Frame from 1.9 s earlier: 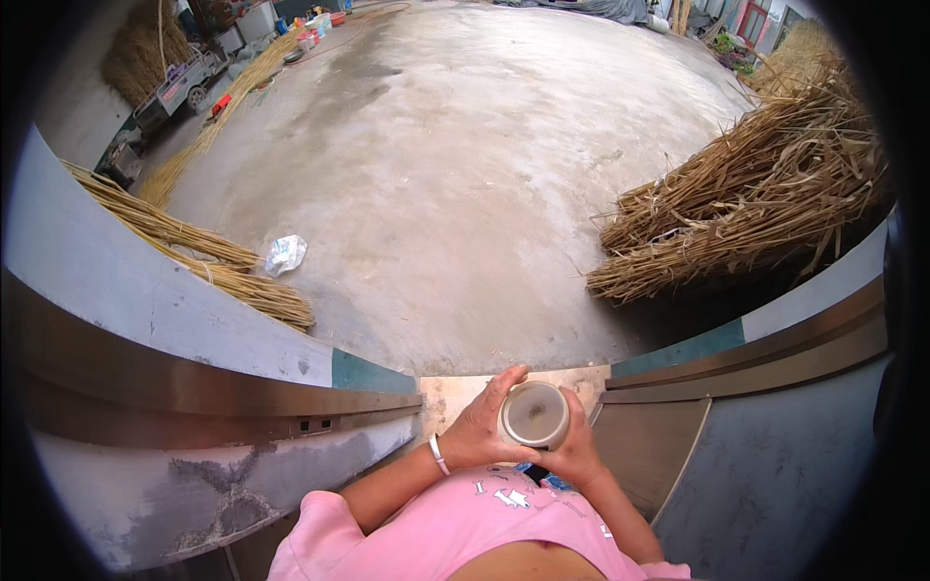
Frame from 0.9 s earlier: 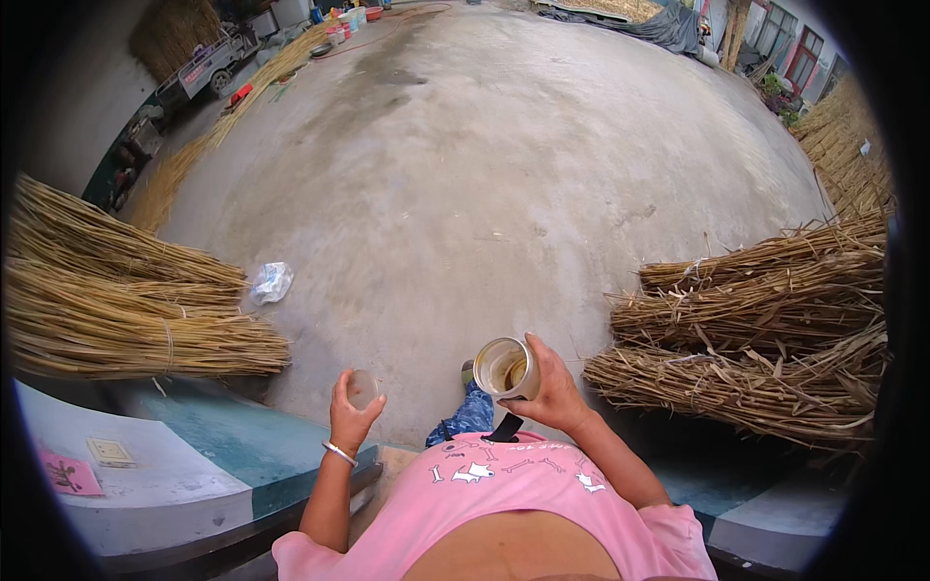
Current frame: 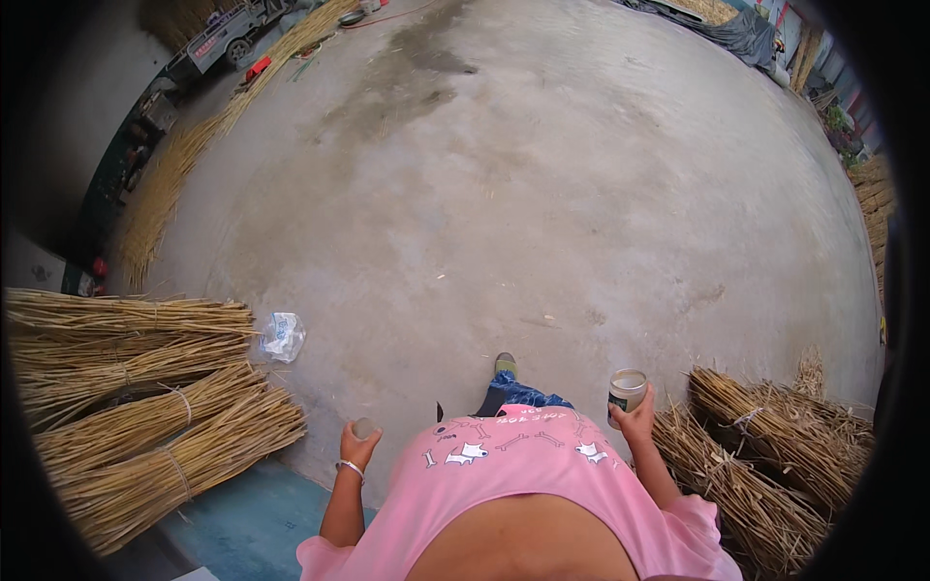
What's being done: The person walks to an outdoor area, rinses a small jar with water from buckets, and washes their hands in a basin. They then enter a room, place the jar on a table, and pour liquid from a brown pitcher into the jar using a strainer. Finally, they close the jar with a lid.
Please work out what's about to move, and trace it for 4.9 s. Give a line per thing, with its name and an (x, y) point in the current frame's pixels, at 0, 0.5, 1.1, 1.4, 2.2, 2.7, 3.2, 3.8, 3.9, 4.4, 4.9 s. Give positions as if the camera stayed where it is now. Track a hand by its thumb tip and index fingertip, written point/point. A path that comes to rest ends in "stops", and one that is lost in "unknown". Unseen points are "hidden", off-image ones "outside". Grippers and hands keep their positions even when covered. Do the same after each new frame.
clear jar with green label: (626, 398) (576, 208) (539, 163) (525, 123) (475, 50) (458, 43) (423, 7) (422, 10) (426, 11) outside outside
translucent round jar lid: (362, 428) (328, 306) (311, 192) (316, 159) (330, 100) (336, 81) (331, 58) (327, 39) (329, 34) (342, 24) (354, 16)
left hand: (382, 427)/(357, 419) (392, 394)/(381, 412) (324, 186)/(307, 195) (351, 197)/(332, 211) (338, 94)/(323, 104) (344, 74)/(330, 88) (344, 81)/(335, 97) (332, 34)/(322, 43) (335, 30)/(324, 39) (344, 36)/(336, 46) (359, 11)/(351, 20)
right hand: (611, 407)/(646, 380) (566, 216)/(589, 191) (526, 167)/(551, 156) (513, 123)/(535, 118) (466, 50)/(483, 46) (450, 44)/(467, 40) (417, 9)/(429, 5) (415, 11)/(431, 8) (418, 13)/(433, 10) outside outside

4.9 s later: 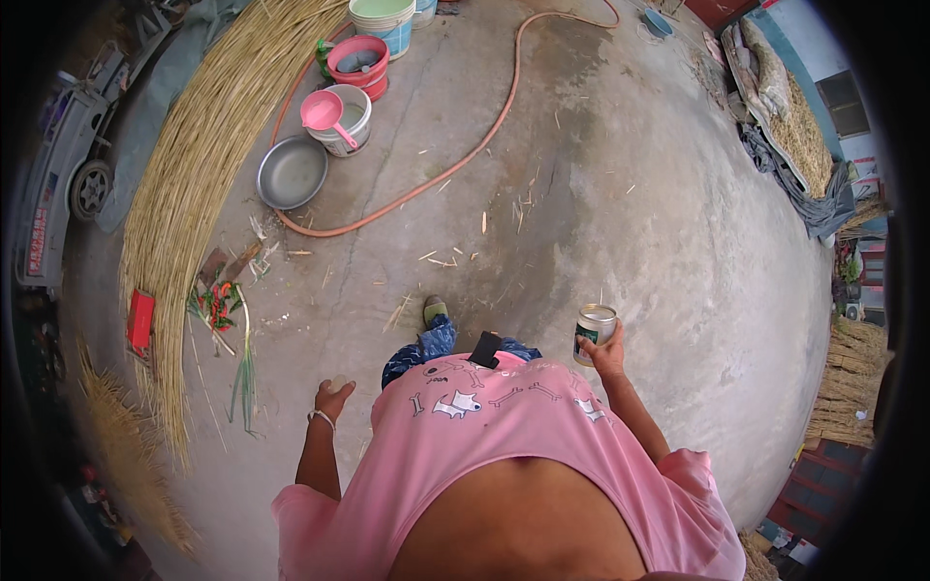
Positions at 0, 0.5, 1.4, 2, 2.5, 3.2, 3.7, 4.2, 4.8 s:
clear jar with green label: (593, 333) (586, 254) (494, 18) outside outside (395, 11) (380, 21) outside outside
translucent round jar lid: (339, 383) (323, 273) (380, 156) (396, 33) (439, 42) (438, 50) stops
left hand: (353, 384)/(331, 382) (339, 271)/(312, 276) (393, 141)/(378, 167) (410, 24)/(387, 39) (451, 35)/(427, 47) (450, 50)/(423, 51) (444, 48)/(417, 51) (439, 54)/(416, 50) (441, 54)/(422, 48)
right hand: (580, 339)/(610, 317) (573, 263)/(599, 247) (495, 30)/(498, 8) outside outside (404, 15)/(386, 5) (390, 26)/(378, 13) outside outside

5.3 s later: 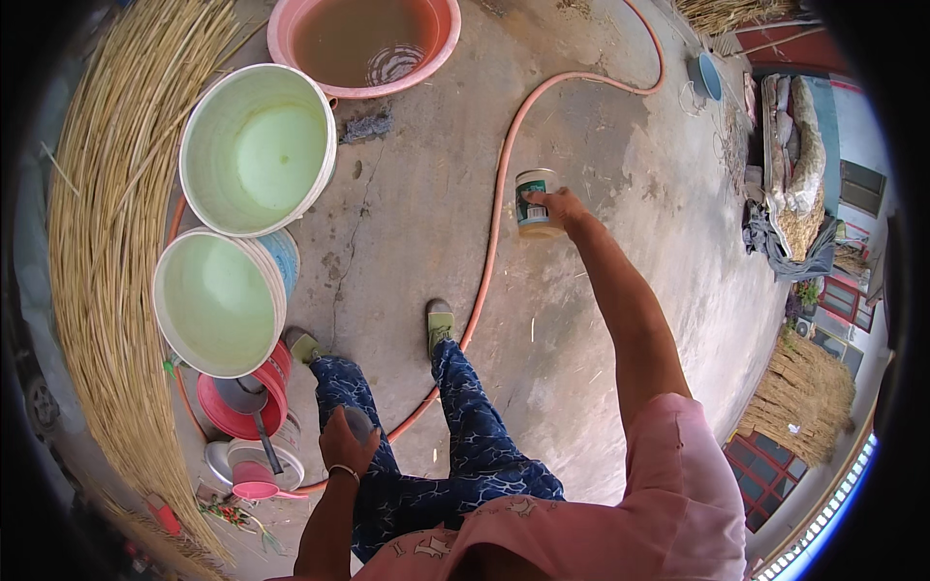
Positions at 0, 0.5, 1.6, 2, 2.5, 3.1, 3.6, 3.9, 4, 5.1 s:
clear jar with green label: (539, 203) (562, 172) (240, 305) (238, 325) (388, 219) (461, 254) (476, 294) (497, 300) (535, 339) (676, 243)
translucent round jar lid: (356, 424) (359, 427) (364, 434) (359, 436) (355, 431) (362, 302) (452, 292) (475, 298) (539, 354) (717, 255)
left hand: (375, 435)/(337, 407) (378, 435)/(340, 409) (383, 440)/(341, 422) (379, 442)/(339, 423) (375, 437)/(336, 413) (376, 331)/(351, 287) (486, 328)/(433, 223) (496, 341)/(467, 226) (547, 384)/(551, 265) (697, 281)/(747, 147)
right hand: (526, 192)/(541, 195) (540, 176)/(561, 158) (253, 302)/(225, 291) (264, 343)/(226, 290) (378, 250)/(423, 179) (451, 293)/(485, 220) (460, 332)/(492, 245) (480, 342)/(516, 245) (505, 371)/(563, 269) (618, 273)/(702, 191)

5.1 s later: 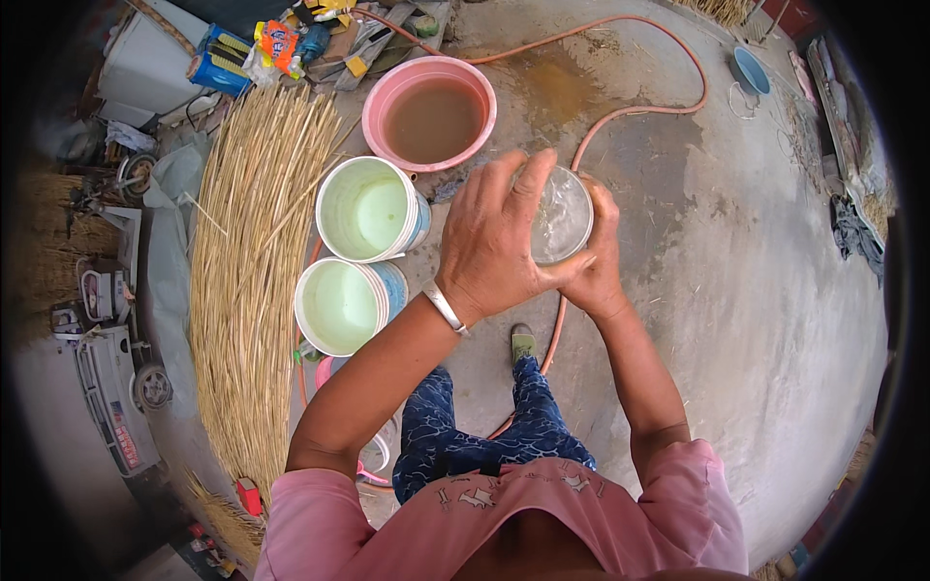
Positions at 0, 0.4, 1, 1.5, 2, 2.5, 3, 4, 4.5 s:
clear jar with green label: (559, 221) (545, 208) (549, 189) (562, 207) (582, 256) (629, 162) (591, 235) (529, 313) (454, 260)
translucent round jar lid: (552, 215) (539, 202) (548, 181) (563, 199) (518, 131) (452, 323) (452, 296) (506, 312) (433, 270)
left hand: (561, 239)/(530, 145) (557, 233)/(526, 149) (569, 214)/(548, 134) (585, 240)/(554, 150) (531, 144)/(511, 127) (430, 306)/(463, 312) (431, 284)/(464, 288) (530, 320)/(490, 282) (457, 270)/(416, 252)
right hand: (523, 248)/(566, 181) (522, 247)/(564, 178) (531, 227)/(572, 164) (539, 240)/(582, 187) (562, 284)/(610, 239) (611, 163)/(633, 165) (585, 247)/(608, 209) (537, 341)/(525, 283) (474, 288)/(450, 226)

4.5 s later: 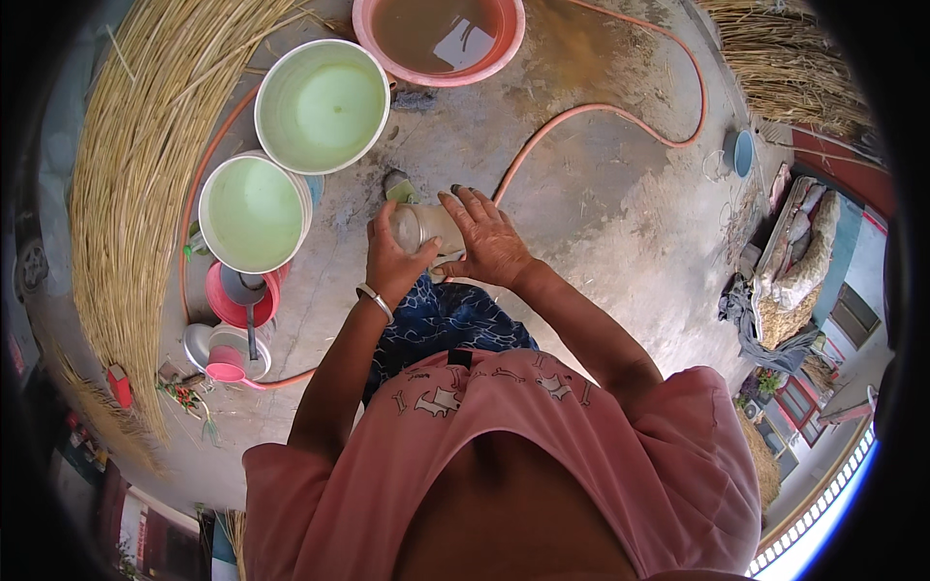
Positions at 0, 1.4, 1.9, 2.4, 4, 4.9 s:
left hand: (432, 241)/(392, 199) (365, 188)/(343, 194) (348, 199)/(334, 203) (420, 90)/(435, 90) (412, 46)/(436, 46) (420, 38)/(435, 41)
right hand: (445, 268)/(447, 194) (482, 92)/(473, 110) (465, 59)/(451, 75) (492, 32)/(479, 41) (438, 42)/(430, 51) (435, 62)/(428, 37)

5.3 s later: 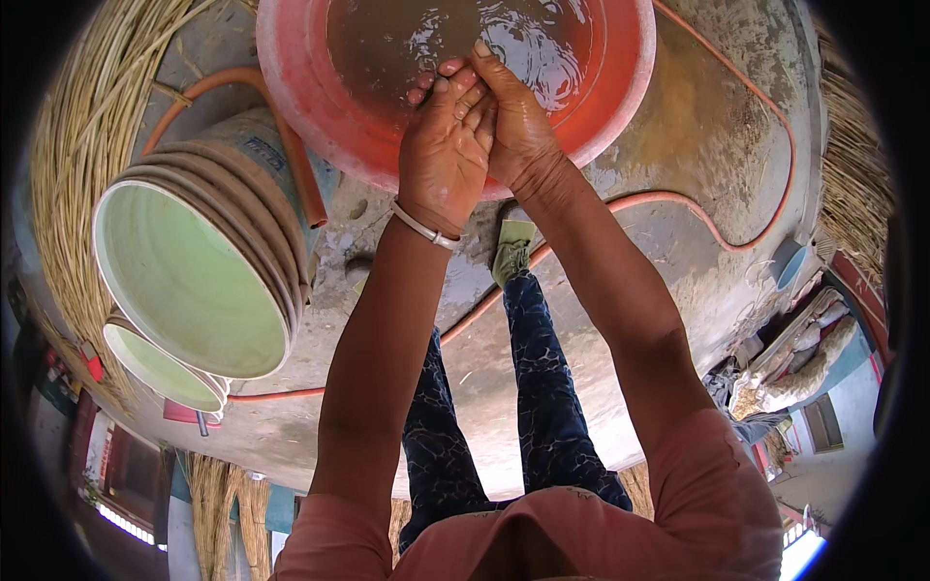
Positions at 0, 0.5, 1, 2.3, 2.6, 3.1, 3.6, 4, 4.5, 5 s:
left hand: (441, 78)/(477, 62) (440, 75)/(437, 64) (403, 47)/(429, 48) (437, 92)/(436, 83) (480, 128)/(448, 106) (460, 121)/(432, 93) (465, 132)/(460, 103) (454, 143)/(449, 129) (427, 69)/(466, 72) (425, 82)/(460, 86)
right hand: (490, 42)/(450, 66) (521, 34)/(517, 42) (481, 13)/(428, 28) (446, 146)/(434, 100) (497, 121)/(462, 90) (485, 61)/(464, 71) (421, 131)/(413, 118) (437, 104)/(413, 114) (470, 61)/(441, 85) (454, 28)/(398, 64)

